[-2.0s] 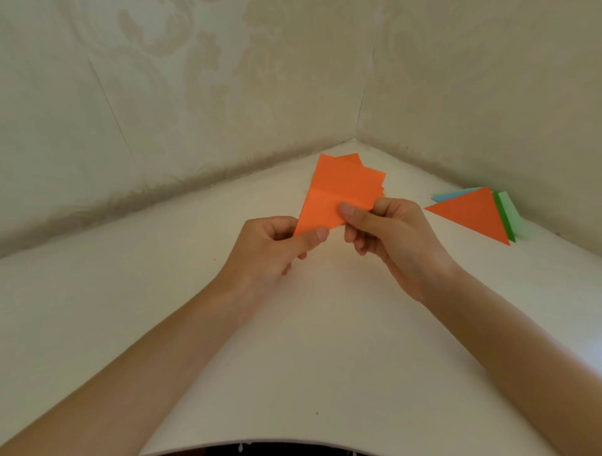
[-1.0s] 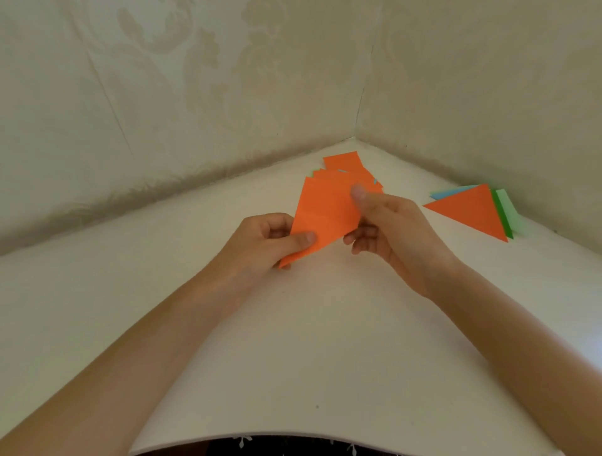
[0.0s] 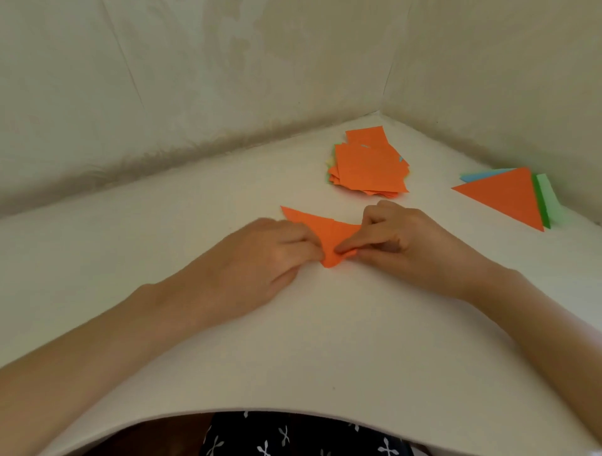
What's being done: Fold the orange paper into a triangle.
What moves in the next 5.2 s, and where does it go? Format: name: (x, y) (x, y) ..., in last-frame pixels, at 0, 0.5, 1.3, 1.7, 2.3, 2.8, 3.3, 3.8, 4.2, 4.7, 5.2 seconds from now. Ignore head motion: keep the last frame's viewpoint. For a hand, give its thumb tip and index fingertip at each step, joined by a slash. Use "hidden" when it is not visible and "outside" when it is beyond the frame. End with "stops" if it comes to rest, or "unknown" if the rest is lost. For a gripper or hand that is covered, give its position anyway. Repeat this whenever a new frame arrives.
left hand: (299, 257)/(326, 255) (293, 265)/(321, 264) (285, 266)/(327, 267) (283, 269)/(325, 267) (284, 270)/(333, 260) (282, 267)/(315, 262) (288, 269)/(328, 260) (287, 268)/(326, 262) (285, 267)/(320, 261) (284, 265)/(300, 263) (282, 261)/(294, 268)
right hand: (344, 251)/(331, 249) (344, 248)/(343, 249) (330, 245)/(347, 242) (330, 243)/(348, 243) (331, 234)/(351, 240) (334, 232)/(351, 241) (334, 229)/(350, 240) (334, 243)/(342, 222) (366, 231)/(346, 218) (348, 262)/(322, 252) (337, 252)/(335, 251)

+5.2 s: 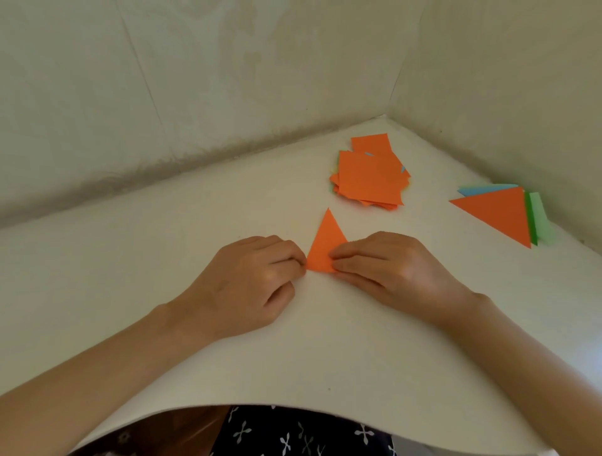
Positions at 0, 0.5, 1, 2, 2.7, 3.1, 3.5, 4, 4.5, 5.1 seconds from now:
creased orange paper triangle: (328, 247) (331, 244) (333, 247) (334, 259) (320, 247) (316, 245) (315, 245) (315, 244) (318, 245) (319, 245)
left hand: (288, 273)/(297, 277) (284, 272)/(304, 272) (291, 263)/(300, 264) (300, 284)/(308, 273) (288, 286)/(311, 275) (282, 287)/(307, 275) (282, 288)/(314, 276) (284, 286)/(322, 274) (288, 285)/(314, 269) (288, 284)/(309, 268)
right hand: (337, 265)/(335, 261) (330, 264)/(326, 258) (319, 250)/(314, 252) (328, 280)/(328, 255) (336, 272)/(327, 272) (323, 256)/(335, 260) (321, 257)/(334, 259) (320, 257)/(334, 258) (324, 251)/(338, 240) (343, 242)/(328, 239)

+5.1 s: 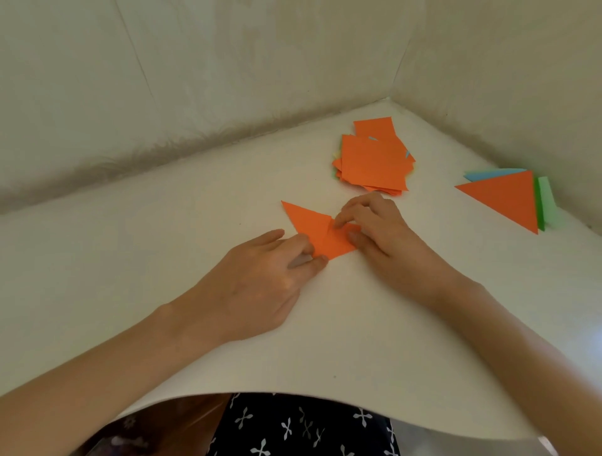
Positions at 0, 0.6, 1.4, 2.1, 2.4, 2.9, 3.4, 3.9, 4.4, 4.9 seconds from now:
creased orange paper triangle: (323, 232) (325, 232) (326, 230) (328, 229) (329, 236) (328, 235) (316, 211) (305, 212) (308, 195) (308, 192)
left hand: (291, 272)/(312, 256) (312, 257)/(303, 258) (294, 263)/(305, 251) (296, 269)/(306, 253) (293, 263)/(302, 256) (296, 262)/(303, 261) (290, 218)/(296, 204) (282, 222)/(281, 206) (282, 223)/(286, 190) (274, 208)/(280, 198)
right hand: (347, 229)/(331, 226) (326, 251)/(327, 243) (326, 223)/(345, 191) (342, 229)/(322, 205) (319, 234)/(311, 223) (330, 225)/(316, 198) (315, 224)/(322, 227) (309, 234)/(309, 238) (315, 228)/(306, 227) (318, 214)/(313, 208)

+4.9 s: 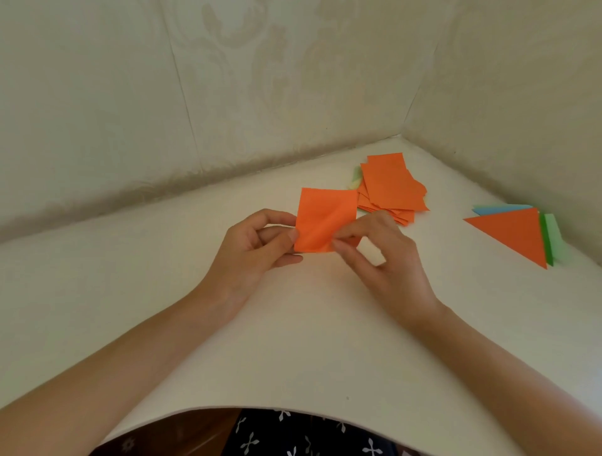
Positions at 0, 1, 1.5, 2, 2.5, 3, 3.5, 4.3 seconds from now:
creased orange paper triangle: (325, 220) (326, 225) (337, 238) (337, 245) (337, 258) (334, 236) (352, 236) (494, 235)
left hand: (294, 233)/(300, 224) (309, 250)/(308, 229) (311, 243)/(316, 245) (312, 250)/(314, 242) (316, 253)/(316, 267) (316, 242)/(313, 251) (329, 236)/(333, 244) (381, 250)/(373, 249)
right hand: (334, 240)/(330, 235) (325, 235)/(328, 232) (341, 229)/(331, 252) (323, 252)/(324, 251) (345, 228)/(343, 238) (323, 248)/(319, 256) (351, 245)/(349, 246) (507, 237)/(502, 216)

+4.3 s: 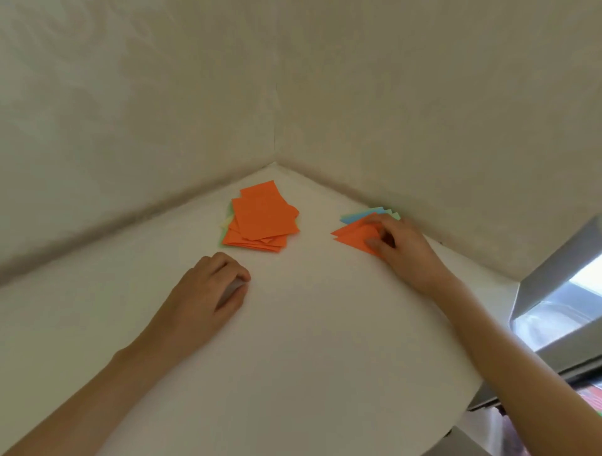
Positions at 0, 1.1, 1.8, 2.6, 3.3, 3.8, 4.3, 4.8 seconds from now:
orange paper sheet: (264, 216) (261, 216) (217, 247) (217, 279) (213, 290) (211, 284) (212, 282) (210, 277)
left hand: (247, 286)/(248, 283) (199, 290)/(211, 287) (180, 247)/(196, 260) (167, 288)/(159, 270) (157, 290)/(170, 277) (178, 309)/(182, 307) (184, 292)/(170, 290) (184, 282)/(176, 289)
right hand: (367, 239)/(360, 222) (293, 243)/(271, 217) (249, 245)/(241, 251) (206, 301)/(200, 302) (212, 321)/(208, 313) (211, 296)/(217, 307) (209, 263)/(220, 269) (215, 258)/(223, 267)

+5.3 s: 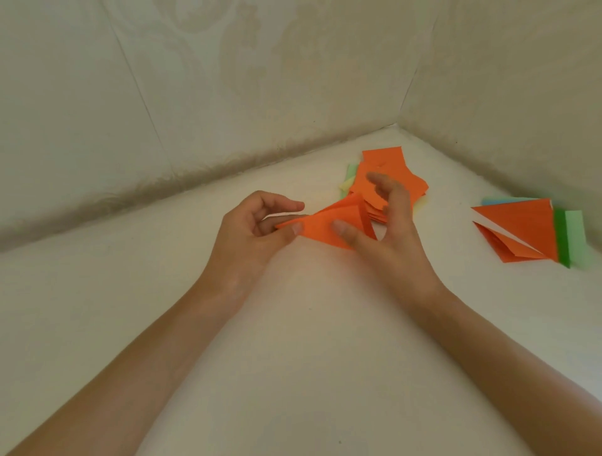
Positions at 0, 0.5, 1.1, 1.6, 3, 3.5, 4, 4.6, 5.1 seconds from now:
orange paper sheet: (337, 224) (348, 228) (352, 228) (350, 229) (350, 255) (351, 251) (350, 261) (331, 172) (348, 179)
left hand: (301, 229)/(297, 209) (311, 224)/(312, 216) (311, 223)/(312, 212) (306, 220)/(307, 218) (335, 255)/(321, 269) (338, 251)/(321, 261) (338, 265)/(305, 277) (318, 180)/(315, 213) (334, 190)/(326, 222)
right hand: (328, 223)/(360, 177) (338, 216)/(353, 222) (342, 209)/(355, 223) (341, 210)/(365, 236) (328, 240)/(331, 241) (328, 236)/(330, 241) (329, 251)/(338, 254) (351, 196)/(345, 208) (338, 214)/(338, 229)

